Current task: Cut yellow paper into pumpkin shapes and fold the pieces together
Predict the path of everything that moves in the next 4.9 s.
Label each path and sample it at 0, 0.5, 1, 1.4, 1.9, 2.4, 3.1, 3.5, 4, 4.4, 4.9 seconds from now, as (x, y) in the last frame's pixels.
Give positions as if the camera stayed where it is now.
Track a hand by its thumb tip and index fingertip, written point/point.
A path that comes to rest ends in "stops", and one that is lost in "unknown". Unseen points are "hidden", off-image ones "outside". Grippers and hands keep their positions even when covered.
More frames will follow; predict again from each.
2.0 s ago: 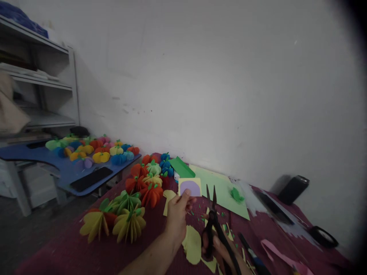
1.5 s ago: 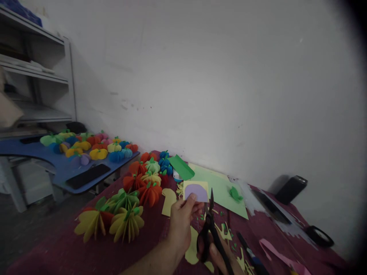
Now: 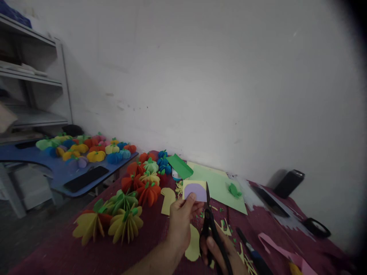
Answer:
black scissors: (209, 216) (213, 216) (211, 216) (214, 216) (223, 221) (222, 220) (225, 221) (227, 221) (233, 228) (233, 228) (236, 229)
purple paper template: (195, 192) (195, 191) (195, 192) (195, 191) (197, 192) (197, 193) (203, 200) (205, 203) (208, 208) stops
yellow paper piece: (194, 189) (195, 187) (194, 188) (195, 187) (197, 188) (197, 188) (202, 194) (204, 198) (206, 201) stops
left hand: (195, 194)/(197, 198) (195, 192)/(196, 197) (195, 195)/(197, 198) (195, 193)/(196, 197) (197, 193)/(198, 199) (196, 193)/(199, 199) (203, 199)/(205, 207) (206, 203)/(208, 210) (208, 206)/(210, 215) (209, 207)/(211, 217) (211, 209)/(211, 217)
right hand: (208, 236)/(199, 233) (216, 240)/(209, 234) (212, 236)/(205, 237) (216, 239)/(212, 240) (228, 247)/(224, 245) (230, 248)/(215, 227) (236, 245)/(220, 226) (238, 247)/(220, 228) (245, 251)/(227, 237) (246, 252)/(229, 239) (247, 252)/(235, 249)

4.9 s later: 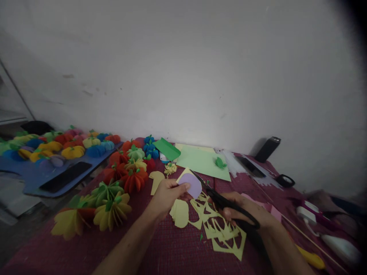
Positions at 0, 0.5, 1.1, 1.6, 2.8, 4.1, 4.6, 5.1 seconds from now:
black scissors: (216, 196) (219, 199) (222, 202) (221, 203) (228, 209) (232, 210) stops
purple paper template: (191, 185) (192, 187) (193, 192) (196, 199) (197, 209) (199, 217) (201, 222) (201, 227)
yellow paper piece: (189, 180) (191, 181) (192, 185) (195, 192) (197, 205) (199, 215) (201, 221) (201, 225)
left hand: (192, 184)/(193, 191) (192, 187)/(193, 194) (193, 191)/(193, 199) (196, 197)/(195, 206) (198, 209)/(197, 216) (200, 216)/(197, 224) (201, 222)/(199, 228) (200, 226)/(197, 230)
right hand: (224, 213)/(215, 212) (228, 218)/(221, 216) (232, 222)/(217, 208) (234, 223)/(216, 210) (241, 232)/(220, 215) (243, 231)/(223, 222) (252, 236)/(227, 221) (250, 232)/(236, 222)

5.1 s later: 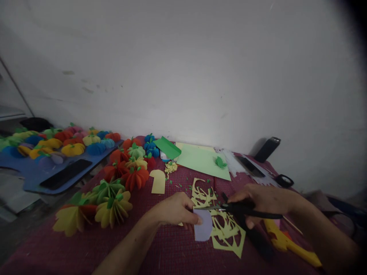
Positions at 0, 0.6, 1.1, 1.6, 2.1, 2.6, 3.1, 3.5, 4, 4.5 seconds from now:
black scissors: (234, 209) (234, 209) (234, 209) (237, 185) (208, 184) (197, 193) (199, 196) (207, 189) (210, 186) (207, 186)
purple paper template: (202, 225) (202, 226) (202, 227) (192, 189) (188, 197) (184, 213) (180, 209) (199, 202) (203, 195) (201, 197)
yellow paper piece: (202, 223) (202, 225) (202, 225) (193, 189) (192, 192) (192, 207) (195, 211) stops
yellow paper piece: (158, 184) (158, 184) (158, 184) (158, 184) (158, 184) (158, 184) (158, 184) (158, 184) (159, 178) (158, 177)
left hand: (202, 223)/(198, 227) (200, 224)/(196, 228) (200, 225)/(196, 228) (194, 189)/(194, 195) (189, 196)/(188, 199) (182, 212)/(180, 217) (180, 206)/(181, 200) (198, 198)/(192, 203) (167, 185)/(165, 176) (161, 185)/(162, 174)
right hand: (251, 230)/(237, 221) (251, 227)/(242, 220) (247, 226)/(243, 221) (237, 200)/(231, 192) (206, 191)/(206, 182) (196, 203)/(197, 190) (201, 204)/(201, 192) (203, 200)/(202, 186) (206, 193)/(206, 182) (203, 195)/(204, 184)

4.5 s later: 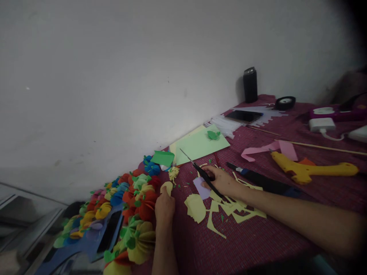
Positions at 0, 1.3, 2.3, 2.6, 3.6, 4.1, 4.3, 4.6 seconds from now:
yellow paper piece: (167, 190) (182, 182) (198, 185) (198, 185) (197, 181) (198, 184) stops
left hand: (169, 198)/(166, 187) (176, 182)/(183, 179) (196, 187)/(203, 194) (197, 186)/(201, 198) (193, 186)/(199, 180) (195, 188)/(197, 196) (194, 188)/(195, 198) (194, 188)/(195, 199)
right hand: (203, 184)/(200, 173) (202, 178)/(201, 166) (204, 184)/(198, 170) (203, 184)/(197, 171) (199, 186)/(199, 172) (199, 190)/(198, 176) stops

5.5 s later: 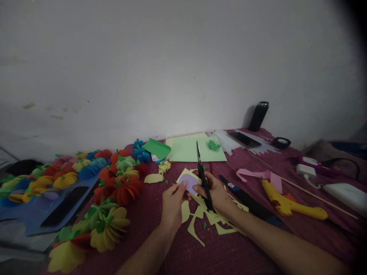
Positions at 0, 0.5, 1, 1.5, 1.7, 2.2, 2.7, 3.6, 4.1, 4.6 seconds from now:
purple paper template: (189, 184) (191, 190) (182, 183) (187, 185) (188, 185) (189, 185) (188, 187) (182, 182) (190, 187) (189, 188)
yellow paper piece: (189, 182) (190, 187) (181, 181) (185, 182) (187, 183) (187, 183) (186, 185) (181, 179) (188, 184) (187, 185)
left hand: (187, 183)/(188, 189) (187, 185)/(189, 188) (179, 179)/(182, 181) (183, 181)/(186, 182) (184, 182)/(187, 182) (184, 181)/(188, 180) (189, 186)/(191, 190) (184, 182)/(186, 184) (187, 183)/(192, 182) (193, 187)/(194, 186)

